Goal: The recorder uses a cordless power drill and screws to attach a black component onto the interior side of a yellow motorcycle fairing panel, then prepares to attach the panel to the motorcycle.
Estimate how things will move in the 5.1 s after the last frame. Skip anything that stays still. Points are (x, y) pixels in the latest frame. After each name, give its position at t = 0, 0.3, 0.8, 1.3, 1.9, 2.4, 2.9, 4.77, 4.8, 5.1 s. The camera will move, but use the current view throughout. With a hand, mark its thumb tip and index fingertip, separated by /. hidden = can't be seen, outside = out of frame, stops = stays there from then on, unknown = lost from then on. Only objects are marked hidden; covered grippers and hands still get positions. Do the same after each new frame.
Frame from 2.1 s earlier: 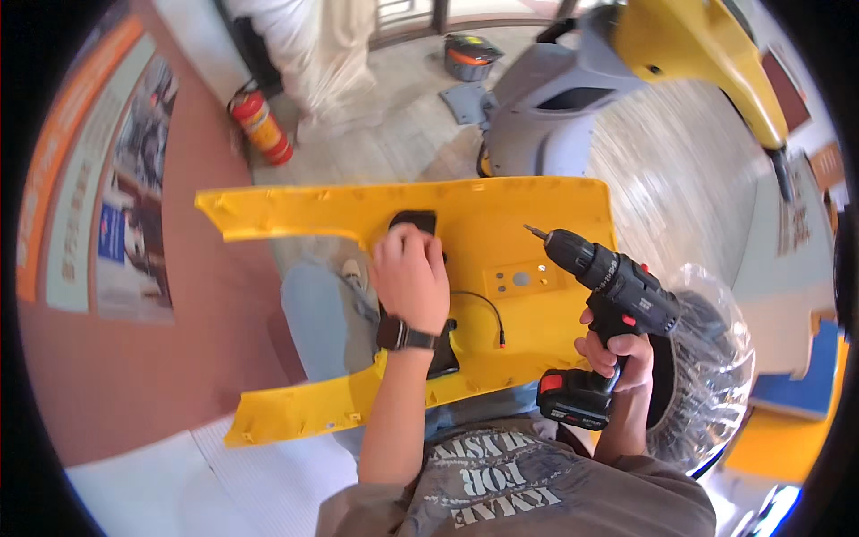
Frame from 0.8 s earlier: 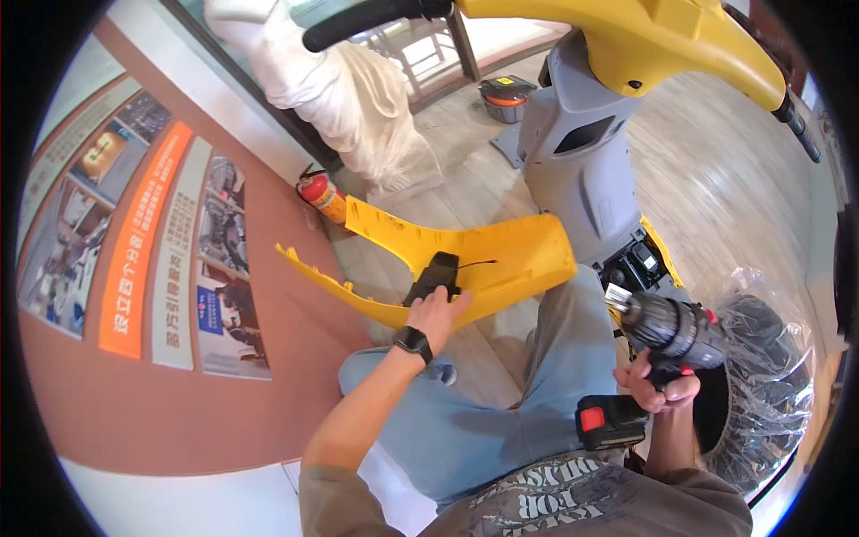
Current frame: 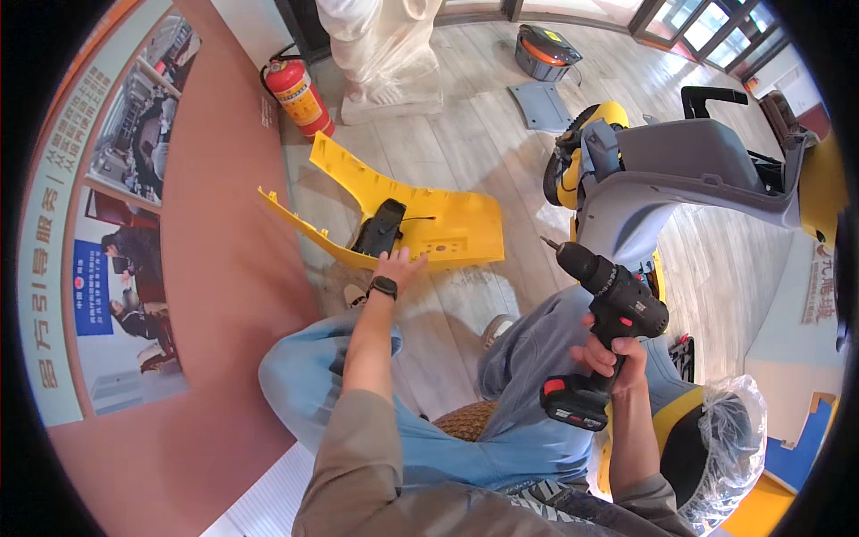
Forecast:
yellow fairing panel with black component: (405, 228) (404, 240) (416, 263) (416, 263) (416, 263) (416, 263) (422, 251) (408, 271) stops
black cordless drill: (617, 302) (617, 297) (605, 299) (598, 318) (526, 254) (525, 202) (528, 214) (517, 229) (519, 224) (525, 180)
left hand: (409, 267)/(423, 255) (398, 270)/(400, 260) outside outside (421, 343)/(395, 336) (479, 282)/(488, 272) (470, 254)/(475, 248) (499, 302)/(499, 300) (504, 301)/(503, 298) (479, 236)/(478, 237)
right hand: (618, 343)/(585, 317) (617, 329)/(590, 311) (604, 332)/(573, 311) (598, 347)/(560, 327) (507, 271)/(496, 275) (519, 225)/(528, 225) (528, 233)/(533, 224) (527, 248)/(532, 231) (527, 245)/(532, 226) (513, 207)/(512, 200)

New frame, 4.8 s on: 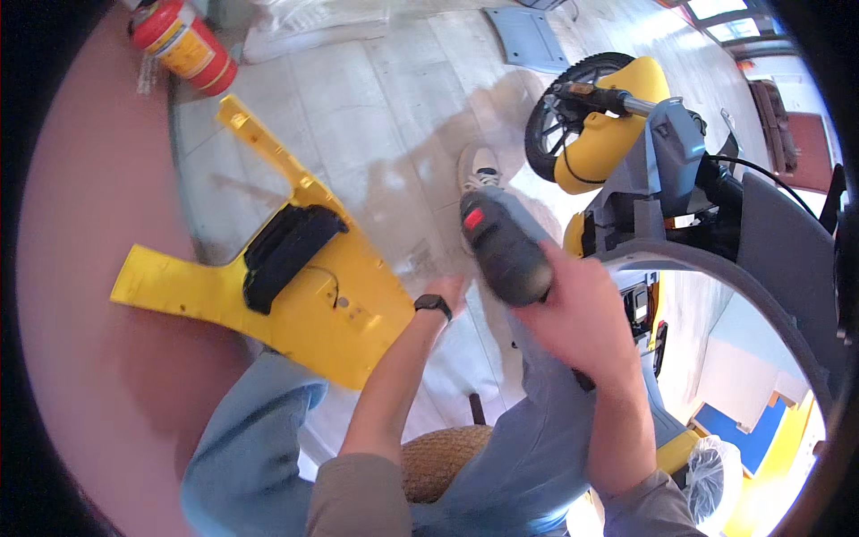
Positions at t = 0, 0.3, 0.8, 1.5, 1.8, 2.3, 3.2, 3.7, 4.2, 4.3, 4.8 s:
black cordless drill: (510, 255) (549, 203) (594, 231) (466, 221) (456, 226) (450, 221) (434, 226) (441, 227) (433, 235) (435, 233) (469, 230)
small dark screw: hidden hidden (138, 423) (152, 275) (160, 288) (137, 290) (156, 317) (156, 307) (179, 333) (186, 319) (199, 317)
left hand: (462, 291)/(461, 286) (435, 252)/(432, 250) (117, 392)/(152, 454) (137, 269)/(150, 242) (140, 268)/(157, 254) (125, 276)/(137, 271) (135, 291)/(147, 280) (136, 298)/(147, 299) (159, 336)/(162, 308) (161, 324)/(169, 301) (173, 318)/(189, 288)
right hand: (522, 298)/(531, 260) (515, 258)/(512, 234) (539, 359)/(464, 235) (409, 238)/(384, 248) (398, 239)/(390, 263) (382, 232)/(370, 256) (380, 247)/(362, 271) (391, 254)/(361, 265) (389, 260)/(357, 272) (391, 257)/(358, 269) (440, 255)/(406, 263)

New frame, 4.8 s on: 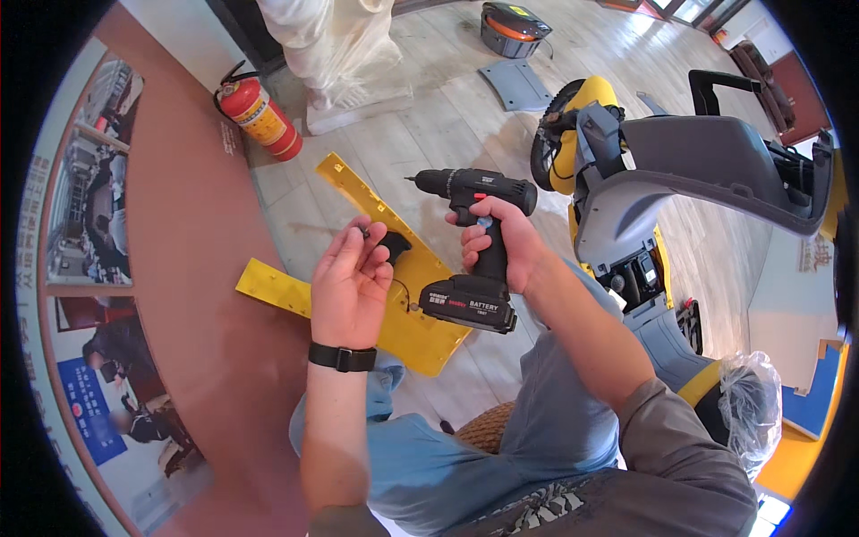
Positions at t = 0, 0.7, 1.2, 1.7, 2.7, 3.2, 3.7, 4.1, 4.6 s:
black cordless drill: (483, 195) (474, 131) (435, 173) (433, 180) (421, 210) (415, 209) (408, 207) (408, 201) (408, 199)
small dark screw: (364, 232) hidden hidden hidden hidden hidden hidden (581, 170) (590, 171)
left hand: (350, 231)/(359, 220) (509, 218)/(500, 203) (608, 218)/(590, 173) (610, 218)/(592, 176) (600, 237)/(578, 182) (602, 235)/(581, 185) (546, 191)/(553, 182) (579, 178)/(577, 169) (585, 176)/(586, 165)
right hand: (472, 207)/(458, 216) (451, 163)/(449, 164) (420, 198)/(423, 210) (414, 203)/(418, 215) (404, 227)/(405, 239) (396, 227)/(398, 240) (390, 226)/(393, 237) (389, 214)/(390, 224) (388, 209)/(386, 217)

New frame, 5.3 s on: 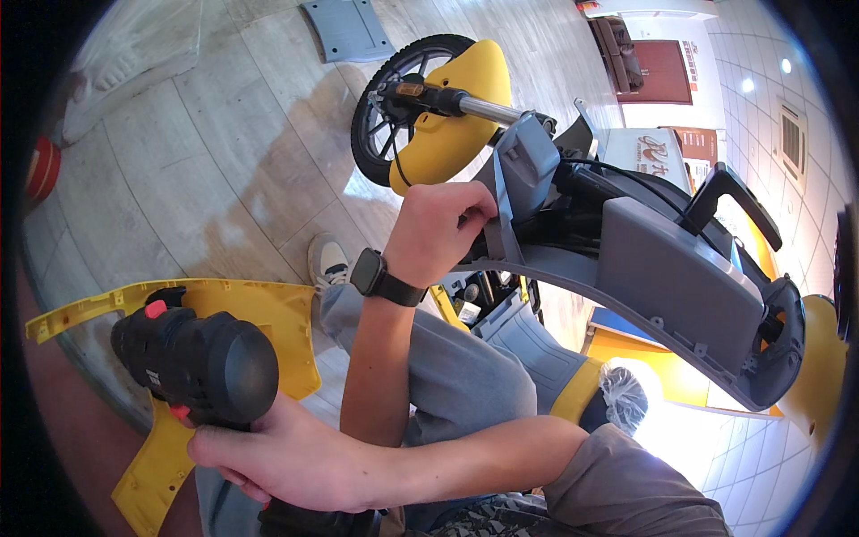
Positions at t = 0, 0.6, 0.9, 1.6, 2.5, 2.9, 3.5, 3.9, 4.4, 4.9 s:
black cordless drill: (199, 369) (194, 370) (202, 365) (195, 205) (186, 221) (227, 192) (339, 118) (360, 124) (368, 119) (379, 116)
left hand: (482, 217)/(486, 212) (478, 218)/(485, 209) (468, 214)/(481, 202) (191, 372)/(167, 286) (229, 250)/(215, 256) (240, 242)/(215, 216) (325, 180)/(316, 142) (361, 193)/(349, 129) (351, 174)/(342, 121) (369, 169)/(351, 118)
right hand: (191, 441)/(188, 423) (189, 440)/(197, 442) (193, 435)/(214, 452) (188, 355)/(272, 216) outside/(172, 506) outside/(176, 535) outside/(150, 524) outside/(157, 521) outside/(159, 516) outside/(154, 510)

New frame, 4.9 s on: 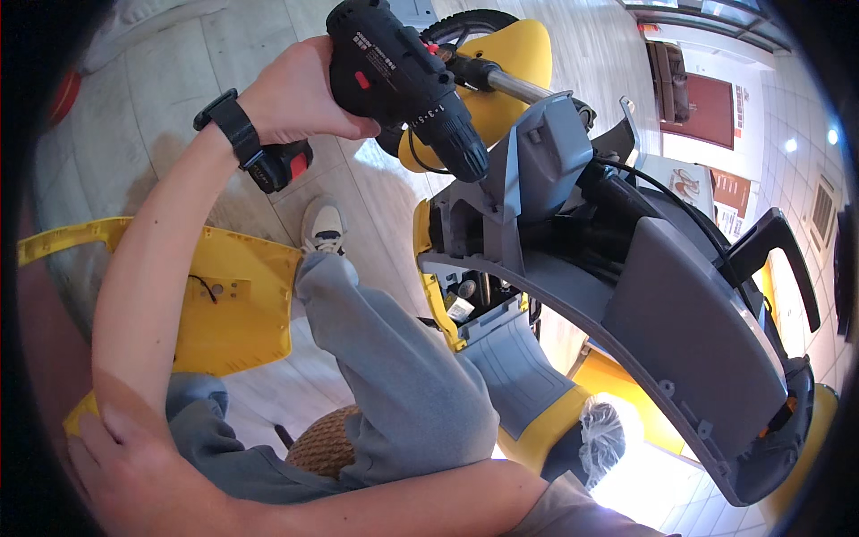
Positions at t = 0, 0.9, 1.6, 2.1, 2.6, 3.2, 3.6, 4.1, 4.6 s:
black cordless drill: (392, 74) (394, 73) (436, 56) (439, 56) (441, 54) (452, 53) (454, 56) (464, 56) (462, 56)
left hand: (368, 130)/(362, 72) (369, 128)/(376, 70) (387, 101)/(389, 60) (385, 103)/(375, 57) (387, 102)/(365, 52) (398, 110)/(376, 64) (413, 113)/(389, 72) (434, 117)/(407, 80) (439, 119)/(412, 83)
right hand: (101, 479)/(89, 448) (95, 472)/(82, 442) (98, 485)/(83, 454) (101, 490)/(87, 462) (106, 494)/(93, 467) (114, 500)/(100, 473) (119, 502)/(106, 475) (129, 507)/(117, 481) (135, 514)/(123, 487)

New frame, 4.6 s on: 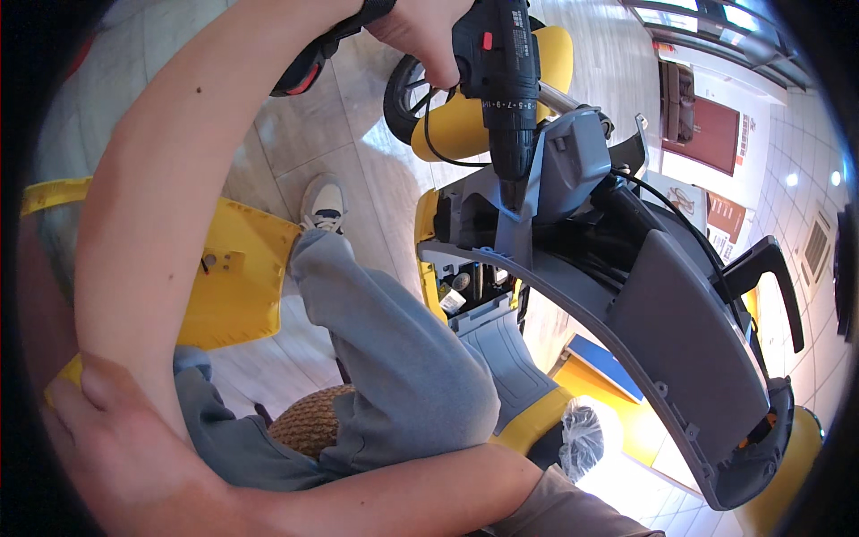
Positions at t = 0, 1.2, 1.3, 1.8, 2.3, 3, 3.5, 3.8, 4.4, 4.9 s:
yellow fairing panel with black component: (212, 271) (212, 271) (212, 271) (212, 271) (168, 251) (134, 213) (82, 210) (60, 230) (60, 230) (95, 167)
black cordless drill: (499, 54) (347, 8) (291, 12) hidden hidden hidden hidden hidden hidden hidden
left hand: (469, 110)/(445, 72) (336, 34)/(294, 25) (277, 41)/(242, 43) unknown
right hand: (116, 495)/(104, 465) (143, 526)/(129, 499) outside/(137, 515) (253, 443)/(254, 424) (254, 206)/(274, 178) (253, 177)/(259, 179) (130, 251)/(145, 221) (201, 340)/(206, 329) (213, 176)/(204, 154) (207, 275)/(211, 275)

